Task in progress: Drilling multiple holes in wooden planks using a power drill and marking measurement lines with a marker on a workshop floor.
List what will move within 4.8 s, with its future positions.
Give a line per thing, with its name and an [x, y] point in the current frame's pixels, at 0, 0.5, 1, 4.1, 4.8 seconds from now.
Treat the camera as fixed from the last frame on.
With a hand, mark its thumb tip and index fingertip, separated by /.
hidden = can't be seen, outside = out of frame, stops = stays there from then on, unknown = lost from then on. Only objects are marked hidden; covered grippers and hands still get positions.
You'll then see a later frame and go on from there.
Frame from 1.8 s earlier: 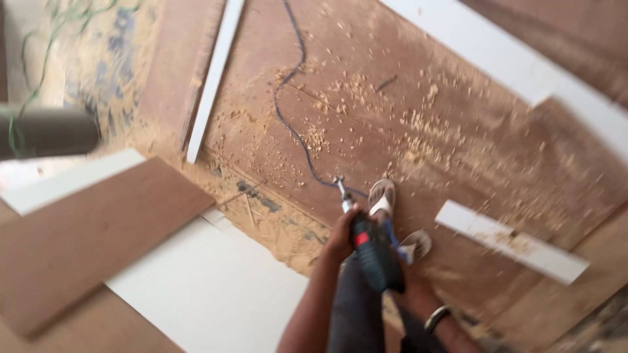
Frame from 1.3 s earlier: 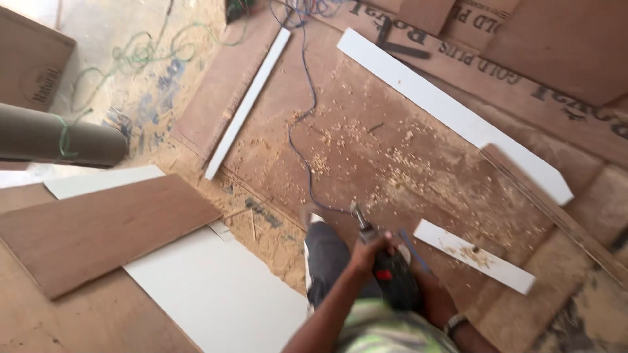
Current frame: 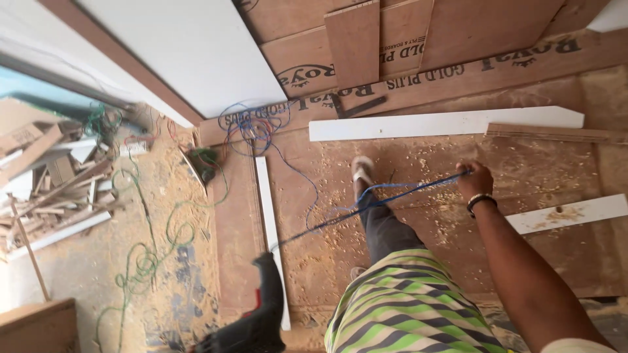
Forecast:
dark power drill with red label: hidden hidden [263, 80] hidden [249, 263]
blue power cord: [378, 202] [329, 158] [362, 163] stops
right hand: [454, 167]/[455, 169] [334, 25]/outside [375, 275]/[386, 277] [254, 343]/[290, 335] [228, 302]/[254, 286]

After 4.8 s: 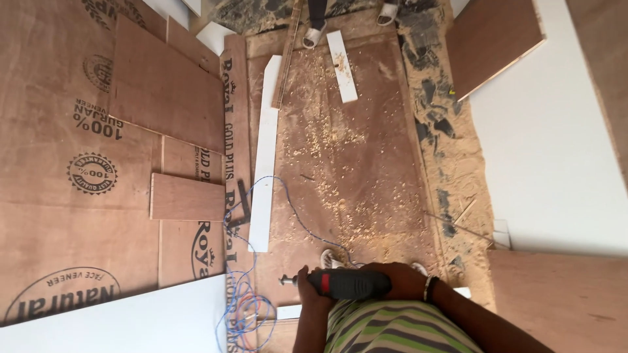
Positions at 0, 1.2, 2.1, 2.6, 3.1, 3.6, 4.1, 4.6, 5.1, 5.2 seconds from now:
dark power drill with red label: [343, 284] [278, 273] [234, 231] [228, 232] [230, 231] [255, 226] [291, 206] [325, 195] [319, 155] [316, 143]
left hand: [304, 265]/[312, 270] [248, 262]/[259, 262] [226, 197]/[228, 206] [220, 200]/[220, 209] [224, 197]/[225, 207] [256, 187]/[255, 197] [269, 176]/[271, 184] [302, 167]/[302, 175] [301, 133]/[305, 141] [299, 122]/[304, 129]
right hand: [374, 299]/[360, 272] [301, 281]/[293, 261] [234, 253]/[245, 223] [224, 250]/[234, 223] [229, 255]/[240, 222] [255, 252]/[266, 220] [308, 226]/[305, 194] [342, 212]/[340, 184] [334, 164]/[336, 144] [330, 153]/[332, 132]

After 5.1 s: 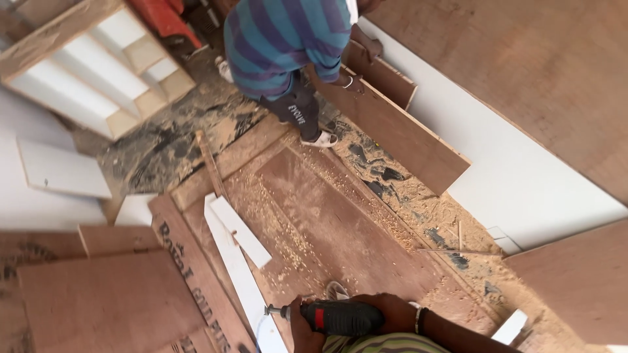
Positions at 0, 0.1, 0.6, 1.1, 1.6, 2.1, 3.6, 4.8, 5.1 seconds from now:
dark power drill with red label: [336, 318] [324, 307] [297, 292] [299, 290] [329, 308] [371, 347] [309, 344] [326, 345] [336, 339]
left hand: [298, 296]/[307, 303] [290, 285]/[298, 291] [271, 270]/[278, 277] [270, 271]/[278, 276] [294, 292]/[300, 296] [328, 338]/[336, 341] [274, 334]/[282, 336] [290, 338]/[297, 340] [299, 346]/[309, 344]
right hand: [364, 332]/[348, 301] [352, 321]/[337, 292] [325, 306]/[314, 278] [323, 302]/[313, 276] [357, 316]/[342, 289] [410, 351]/[382, 322] outside/[320, 325] [358, 350]/[337, 321] [369, 334]/[345, 315]

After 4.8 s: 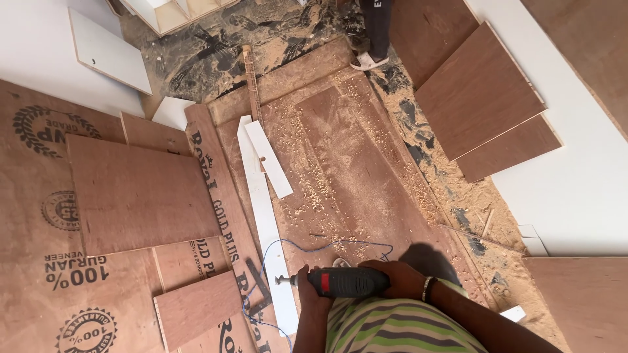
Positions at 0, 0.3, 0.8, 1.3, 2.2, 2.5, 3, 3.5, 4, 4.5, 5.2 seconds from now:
dark power drill with red label: [341, 281] [352, 279] [408, 306] [417, 316] [432, 329] [441, 280] [392, 297] [456, 257] [432, 208] [431, 200] [433, 198]
left hand: [306, 266]/[312, 269] [313, 275]/[322, 276] [361, 317]/[372, 312] [369, 326]/[379, 323] [385, 332]/[394, 328] [395, 302]/[404, 295] [396, 284]/[394, 294] [424, 238]/[426, 243] [412, 204]/[415, 206] [408, 197]/[412, 199] [408, 195]/[413, 197]
right hand: [375, 294]/[360, 264] [390, 284]/[369, 261] [454, 297]/[414, 279] [464, 311]/[423, 290] [479, 332]/[427, 305] [481, 269]/[431, 258] [370, 156]/[352, 164] [299, 156]/[299, 158] [360, 222]/[360, 222] [366, 231]/[365, 233] [368, 230]/[367, 230]

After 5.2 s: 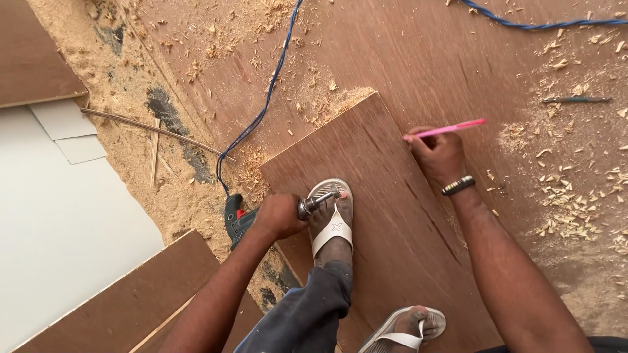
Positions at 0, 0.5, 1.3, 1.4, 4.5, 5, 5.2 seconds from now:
pink pen: [446, 129] [443, 128] [451, 145] [450, 123] [511, 345] [515, 352] outside
right hand: [408, 136]/[408, 134] [409, 132]/[408, 133] [421, 155]/[420, 151] [415, 133]/[416, 130] [502, 352]/[496, 344] outside/[499, 350] outside

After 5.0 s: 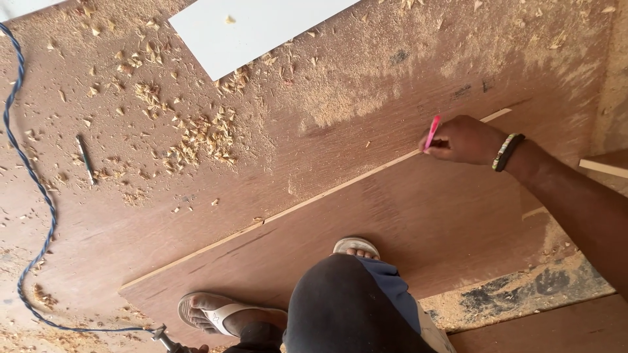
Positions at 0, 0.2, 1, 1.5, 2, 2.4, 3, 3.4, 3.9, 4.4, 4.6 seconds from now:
dark power drill with red label: hidden hidden outside outside outside [174, 350] [176, 346] [147, 351] outside outside outside
pink pen: [432, 132] [489, 84] hidden hidden hidden hidden hidden hidden hidden [340, 19] [340, 19]
short white plank with a hole: [260, 27] [260, 27] [260, 27] [260, 27] [260, 27] [260, 27] [260, 27] [260, 27] [260, 27] [260, 27] outside
right hand: [432, 153]/[427, 149] [463, 120]/[462, 118] outside outside outside outside outside outside outside [295, 77]/[264, 7] [291, 44]/outside

